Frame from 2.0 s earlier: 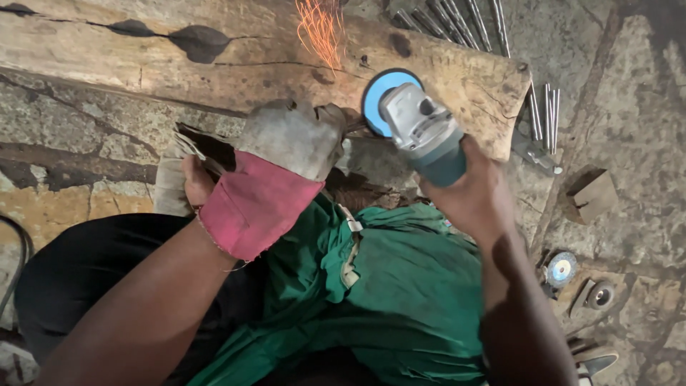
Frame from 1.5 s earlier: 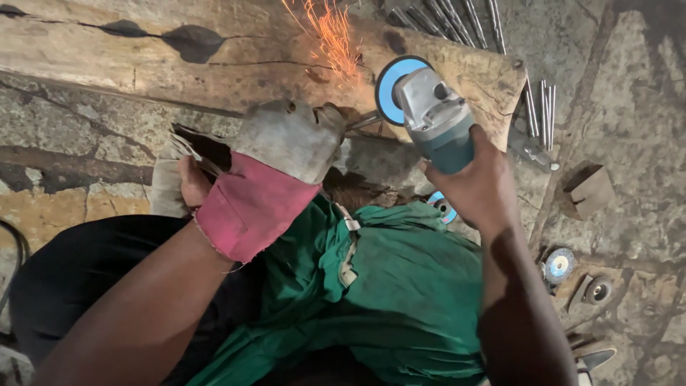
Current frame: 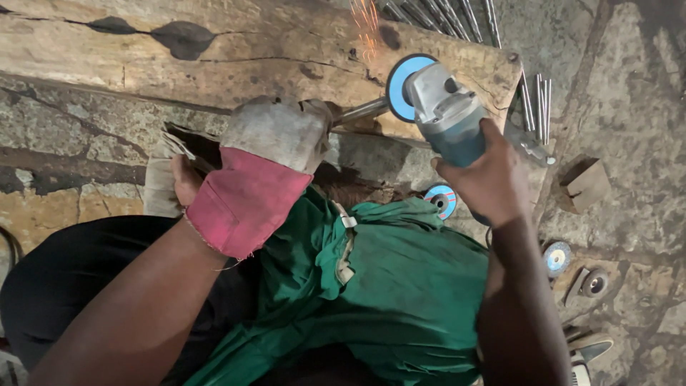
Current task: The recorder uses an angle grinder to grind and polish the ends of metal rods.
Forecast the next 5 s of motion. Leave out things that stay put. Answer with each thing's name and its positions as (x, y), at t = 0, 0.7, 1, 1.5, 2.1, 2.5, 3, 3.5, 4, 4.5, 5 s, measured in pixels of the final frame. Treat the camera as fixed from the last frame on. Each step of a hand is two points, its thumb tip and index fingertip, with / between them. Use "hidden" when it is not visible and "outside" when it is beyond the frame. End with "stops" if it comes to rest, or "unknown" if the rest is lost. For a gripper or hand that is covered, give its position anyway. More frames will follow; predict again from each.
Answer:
angle grinder with blue disc: (445, 113) (447, 101) (457, 103) (420, 114) (462, 105) (453, 104) (494, 107) (470, 132) (502, 128) (492, 101) (473, 93)
short metal rod: (352, 115) (349, 110) (352, 110) (343, 113) (357, 107) (358, 106) (364, 106) (357, 137) (374, 131) (363, 94) (362, 71)
left hand: (315, 140)/(307, 113) (318, 130)/(307, 116) (320, 132)/(307, 126) (311, 182)/(288, 119) (327, 125)/(315, 120) (326, 122)/(315, 114) (321, 121)/(315, 116) (323, 153)/(326, 141) (333, 140)/(335, 138) (323, 106)/(321, 108) (309, 107)/(307, 121)
right hand: (435, 165)/(469, 133) (433, 153)/(472, 114) (444, 156)/(488, 114) (423, 165)/(452, 129) (451, 156)/(492, 114) (444, 157)/(487, 114) (468, 158)/(511, 126) (451, 184)/(508, 140) (475, 179)/(506, 146) (473, 153)/(508, 121) (457, 142)/(500, 103)

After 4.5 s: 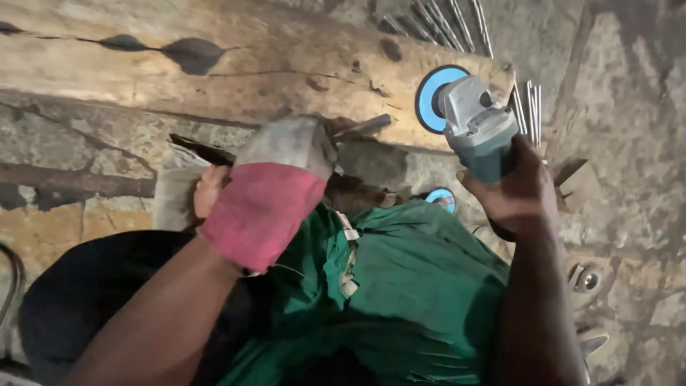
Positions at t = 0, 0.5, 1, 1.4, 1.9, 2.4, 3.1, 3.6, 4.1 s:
angle grinder with blue disc: (477, 127) (459, 119) (454, 118) (422, 122) (425, 119) (454, 116) (455, 113) (412, 135) (420, 127)
short metal rod: (356, 130) (355, 115) (361, 120) (348, 126) (351, 129) (358, 125) (359, 122) (339, 134) (342, 133)
left hand: (318, 143)/(316, 144) (308, 151)/(305, 164) (301, 144)/(293, 131) (278, 144)/(281, 128) (257, 126)/(260, 123) (269, 123)/(269, 125) (266, 122)/(263, 126) (281, 148)/(278, 149) (307, 152)/(306, 141)
right hand: (463, 176)/(493, 144) (447, 167)/(484, 127) (445, 168)/(489, 126) (425, 175)/(452, 137) (426, 173)/(451, 138) (447, 164)/(479, 130) (443, 163)/(478, 128) (413, 180)/(441, 149) (414, 175)/(444, 141)

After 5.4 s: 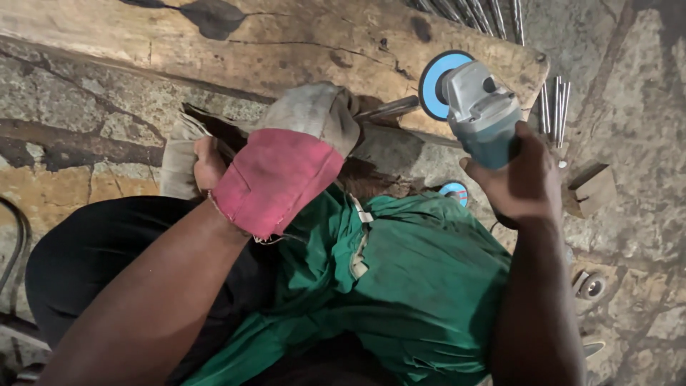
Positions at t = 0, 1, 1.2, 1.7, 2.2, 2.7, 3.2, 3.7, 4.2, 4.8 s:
angle grinder with blue disc: (481, 113) (455, 118) (449, 121) (473, 113) (483, 108) (468, 114) (450, 122) (444, 125) (480, 112) (475, 114)
left hand: (344, 105)/(335, 116) (352, 118)/(344, 117) (349, 114)/(340, 121) (353, 116)/(342, 121) (228, 129)/(310, 114) (293, 112)/(343, 101) (276, 93)/(348, 80) (245, 151)/(298, 134) (245, 122)/(328, 100) (212, 133)/(307, 106)
right hand: (468, 165)/(509, 134) (443, 169)/(478, 134) (441, 173)/(477, 136) (455, 162)/(492, 131) (467, 160)/(504, 129) (455, 165)/(492, 135) (445, 175)/(474, 143) (444, 178)/(469, 140) (468, 159)/(501, 130) (462, 166)/(508, 126)

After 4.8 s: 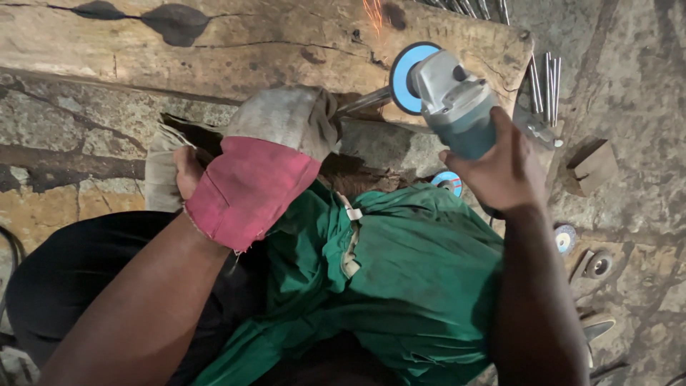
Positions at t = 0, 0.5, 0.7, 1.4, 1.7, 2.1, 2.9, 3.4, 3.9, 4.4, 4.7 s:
angle grinder with blue disc: (454, 104) (415, 117) (435, 109) (465, 103) (454, 108) (410, 110) (422, 108) (471, 102) (468, 101) (435, 107) (413, 110)
left hand: (179, 152)/(279, 113) (179, 141)/(279, 108) (179, 142)/(282, 100) (170, 139)/(274, 109) (173, 138)/(278, 113) (182, 137)/(284, 102) (173, 135)/(279, 105) (171, 139)/(273, 108) (174, 135)/(282, 107) (178, 151)/(279, 110) (180, 139)/(281, 110)
right hand: (446, 158)/(490, 113) (423, 172)/(449, 129) (433, 163)/(464, 123) (451, 156)/(488, 118) (444, 161)/(484, 118) (421, 169)/(446, 128) (425, 165)/(452, 126) (459, 152)/(490, 119) (457, 154)/(486, 119) (433, 162)/(464, 127) (418, 164)/(444, 128)

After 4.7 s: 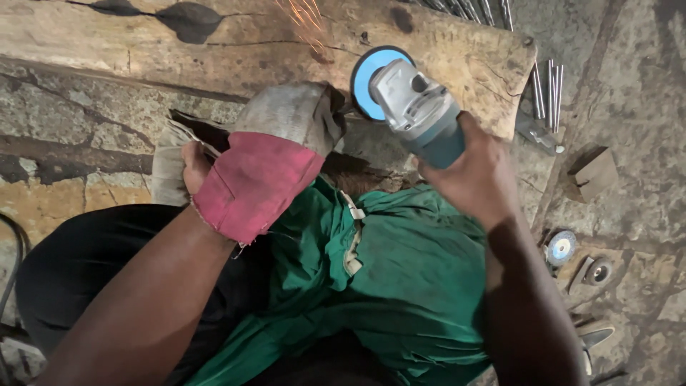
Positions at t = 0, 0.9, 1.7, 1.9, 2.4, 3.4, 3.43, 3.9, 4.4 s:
angle grinder with blue disc: (419, 112) (471, 101) (428, 108) (435, 108) (435, 108) (464, 104) (462, 103) (446, 107) (464, 104)
left hand: (186, 139)/(287, 111) (192, 152)/(280, 112) (186, 147)/(283, 109) (184, 147)/(281, 107) (183, 147)/(281, 100) (181, 137)/(278, 111) (181, 137)/(278, 111) (173, 134)/(275, 108) (226, 152)/(267, 103)
right hand: (424, 166)/(451, 130) (458, 152)/(497, 118) (427, 166)/(453, 129) (430, 166)/(455, 127) (431, 165)/(457, 126) (452, 158)/(489, 122) (450, 158)/(488, 122) (441, 159)/(471, 127) (454, 154)/(487, 120)

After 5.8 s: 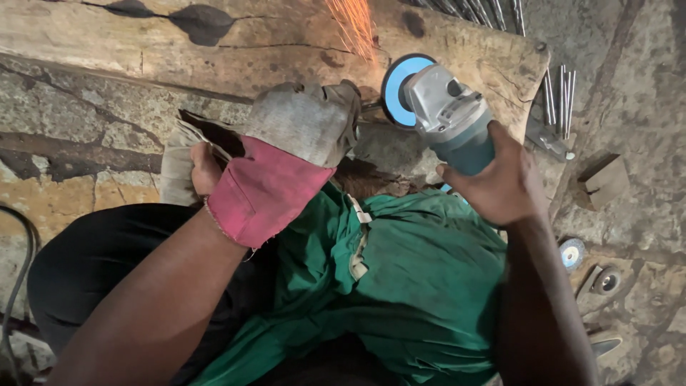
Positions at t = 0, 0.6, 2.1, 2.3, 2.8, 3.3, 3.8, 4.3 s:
angle grinder with blue disc: (450, 117) (469, 111) (453, 117) (438, 120) (477, 108) (480, 111) (473, 110) (472, 112)
left hand: (194, 140)/(288, 98) (188, 136)/(289, 114) (198, 144)/(297, 107) (204, 145)/(294, 106) (194, 134)/(282, 100) (191, 141)/(279, 99) (189, 128)/(280, 94) (187, 131)/(286, 101)
right hand: (442, 171)/(470, 138) (457, 165)/(491, 132) (446, 172)/(478, 134) (439, 176)/(466, 139) (463, 161)/(498, 127) (468, 161)/(498, 129) (458, 163)/(494, 130) (460, 164)/(494, 127)

